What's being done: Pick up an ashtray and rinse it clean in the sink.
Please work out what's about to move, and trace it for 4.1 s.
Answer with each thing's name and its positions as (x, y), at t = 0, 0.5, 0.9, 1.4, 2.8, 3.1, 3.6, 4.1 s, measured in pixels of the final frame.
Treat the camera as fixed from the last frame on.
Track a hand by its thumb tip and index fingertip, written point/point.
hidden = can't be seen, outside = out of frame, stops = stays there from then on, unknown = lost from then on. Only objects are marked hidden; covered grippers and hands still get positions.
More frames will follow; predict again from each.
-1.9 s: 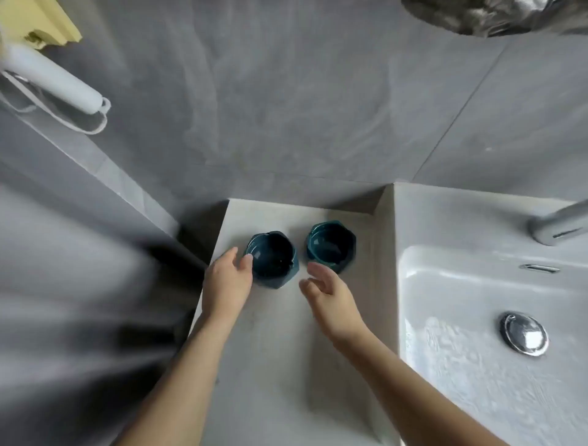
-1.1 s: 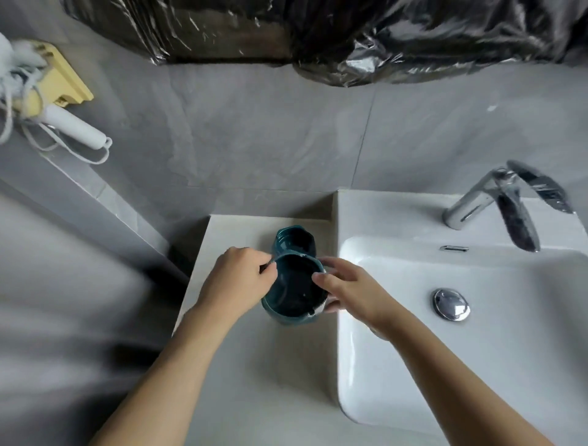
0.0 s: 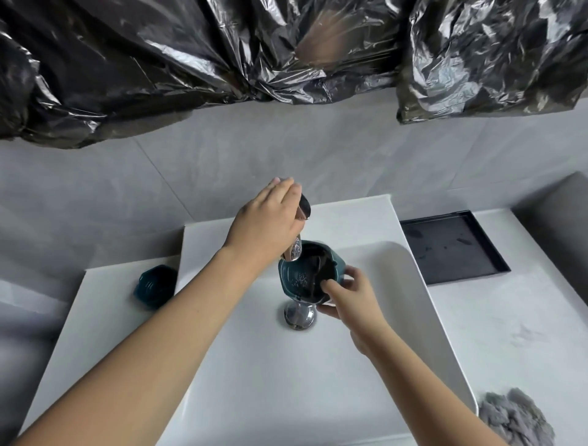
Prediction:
teal ceramic ashtray: (311, 272) (306, 261) (291, 274) (286, 300) (308, 285) (305, 296) (302, 286) (298, 283)
chrome faucet lever: (300, 201) (284, 185) stops
left hand: (292, 218)/(290, 196) (258, 243)/(261, 226) (268, 261)/(281, 248) (260, 286)/(261, 304) (284, 280)/(303, 273) (278, 283)/(280, 300) (299, 300)/(302, 271) (285, 296)/(289, 270)
right hand: (325, 283)/(331, 271) (316, 272)/(323, 260) (302, 279)/(315, 271) (309, 299)/(310, 304) (334, 296)/(324, 276) (319, 308)/(317, 281) (304, 305)/(318, 287) (303, 302)/(314, 278)

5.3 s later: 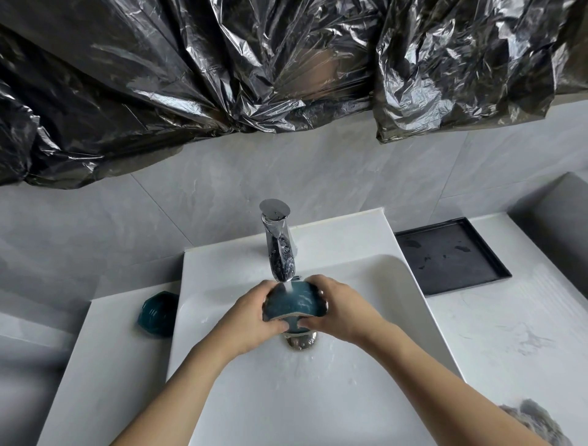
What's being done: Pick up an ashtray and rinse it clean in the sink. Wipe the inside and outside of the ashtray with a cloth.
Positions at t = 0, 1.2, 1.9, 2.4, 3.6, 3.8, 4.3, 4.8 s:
teal ceramic ashtray: (295, 304) (295, 313) (287, 313) (297, 304) (336, 356) (350, 366) (422, 327) (528, 303)
gray fluffy cloth: (537, 423) (537, 423) (537, 423) (537, 423) (537, 423) (537, 423) (537, 423) outside
chrome faucet lever: (274, 208) (274, 208) (274, 208) (277, 213) (281, 220) stops
left hand: (289, 325)/(288, 290) (287, 328)/(283, 295) (263, 301)/(265, 280) (275, 252)/(293, 214) (320, 384)/(317, 354) (313, 375)/(329, 354) (375, 361)/(374, 339) outside/(546, 435)
right hand: (299, 320)/(303, 283) (302, 331)/(312, 290) (293, 306)/(313, 312) (305, 297)/(317, 311) (366, 390)/(355, 335) (377, 335)/(362, 354) (442, 322)/(442, 328) (559, 304)/(559, 292)

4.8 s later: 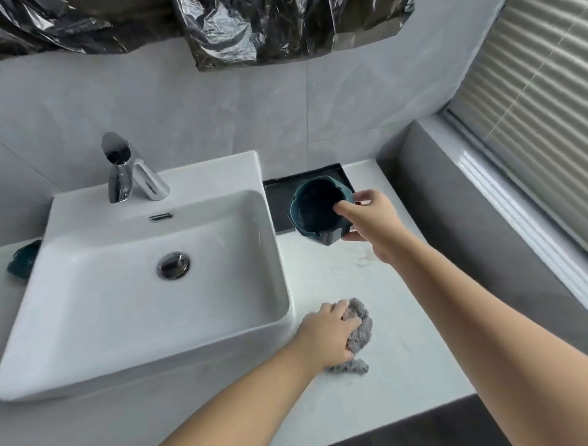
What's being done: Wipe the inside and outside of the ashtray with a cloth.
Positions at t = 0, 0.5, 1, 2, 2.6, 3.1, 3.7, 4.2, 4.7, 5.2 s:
teal ceramic ashtray: (322, 210) (322, 236) (165, 277) (99, 264) (102, 274) (77, 269) (99, 276) (158, 259) (178, 254) (178, 248)
gray fluffy cloth: (354, 335) (331, 330) (138, 252) (100, 257) (87, 267) (57, 265) (82, 269) (142, 257) (166, 250) (161, 245)
left hand: (344, 348)/(354, 318) (324, 337)/(336, 323) (130, 276)/(147, 255) (55, 300)/(73, 274) (73, 303)/(72, 304) (29, 292)/(41, 292) (77, 303)/(81, 296) (136, 283)/(137, 279) (163, 276)/(169, 271) (167, 272)/(158, 275)
right hand: (337, 206)/(347, 200) (337, 231)/(349, 222) (174, 258)/(186, 252) (112, 240)/(115, 250) (106, 251)/(114, 247) (116, 269)/(84, 237) (103, 266)/(108, 262) (172, 243)/(163, 246) (184, 248)/(184, 247) (186, 244)/(182, 241)

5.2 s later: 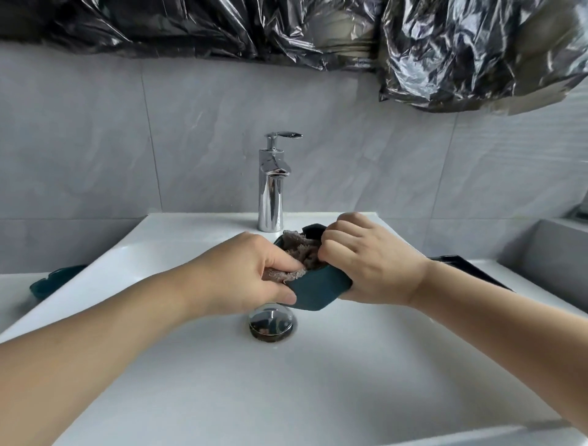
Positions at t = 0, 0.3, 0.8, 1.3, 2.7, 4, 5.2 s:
teal ceramic ashtray: (312, 269) (311, 273) (314, 273) (316, 276) (321, 285) hidden outside
gray fluffy cloth: (296, 254) (297, 259) (300, 259) (301, 264) (306, 274) hidden outside
left hand: (293, 299)/(282, 297) (277, 291)/(280, 289) (296, 295)/(268, 286) (307, 300)/(293, 291) (309, 311)/(302, 302) unknown
right hand: (323, 266)/(325, 255) (326, 273)/(329, 250) (334, 278)/(332, 254) (340, 284)/(328, 253) (329, 276)/(335, 251) unknown

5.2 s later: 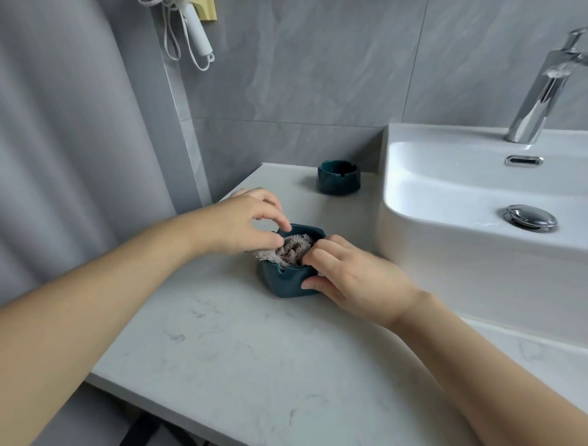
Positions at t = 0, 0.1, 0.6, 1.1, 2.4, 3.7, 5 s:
teal ceramic ashtray: (292, 264) (291, 264) (292, 262) (295, 259) (287, 259) (288, 253) (291, 249)
gray fluffy cloth: (288, 251) (288, 251) (291, 246) (218, 222) (264, 268) (257, 267) (276, 285)
left hand: (287, 241)/(295, 234) (294, 244)/(306, 228) (289, 224)/(285, 236) (145, 140)/(155, 133) (266, 266)/(260, 259) (266, 264)/(261, 258) (282, 285)/(279, 281)
right hand: (306, 276)/(310, 266) (306, 276)/(306, 265) (303, 278)/(305, 263) (302, 276)/(309, 259) (292, 268)/(302, 271) (291, 250)/(294, 267) (302, 254)/(298, 263)

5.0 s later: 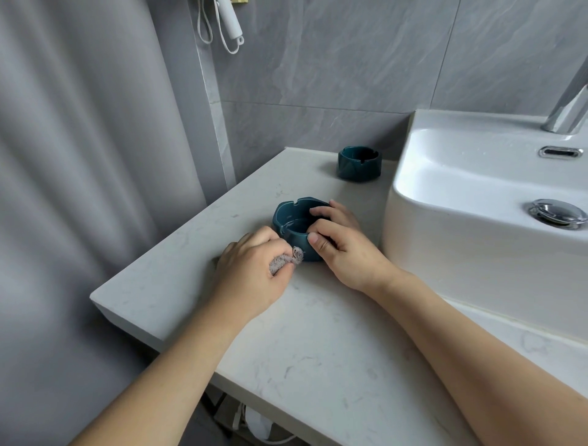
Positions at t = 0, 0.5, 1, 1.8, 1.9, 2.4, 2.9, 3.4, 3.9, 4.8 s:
gray fluffy cloth: (285, 260) (264, 242) (271, 242) (282, 258) (281, 258) (268, 244) (284, 258) (275, 244) (281, 244) (282, 248)
left hand: (291, 261)/(289, 257) (273, 241)/(268, 240) (277, 238)/(279, 237) (292, 257)/(289, 255) (293, 258)/(291, 254) (271, 235)/(271, 233) (291, 258)/(290, 256) (279, 240)/(279, 237) (284, 243)/(285, 242) (288, 248)/(283, 244)
right hand: (311, 233)/(308, 242) (316, 235)/(309, 235) (305, 239)/(301, 242) (322, 234)/(311, 228) (323, 234)/(312, 226) (319, 240)/(313, 229) (314, 238)/(308, 242) (323, 236)/(303, 231) stops

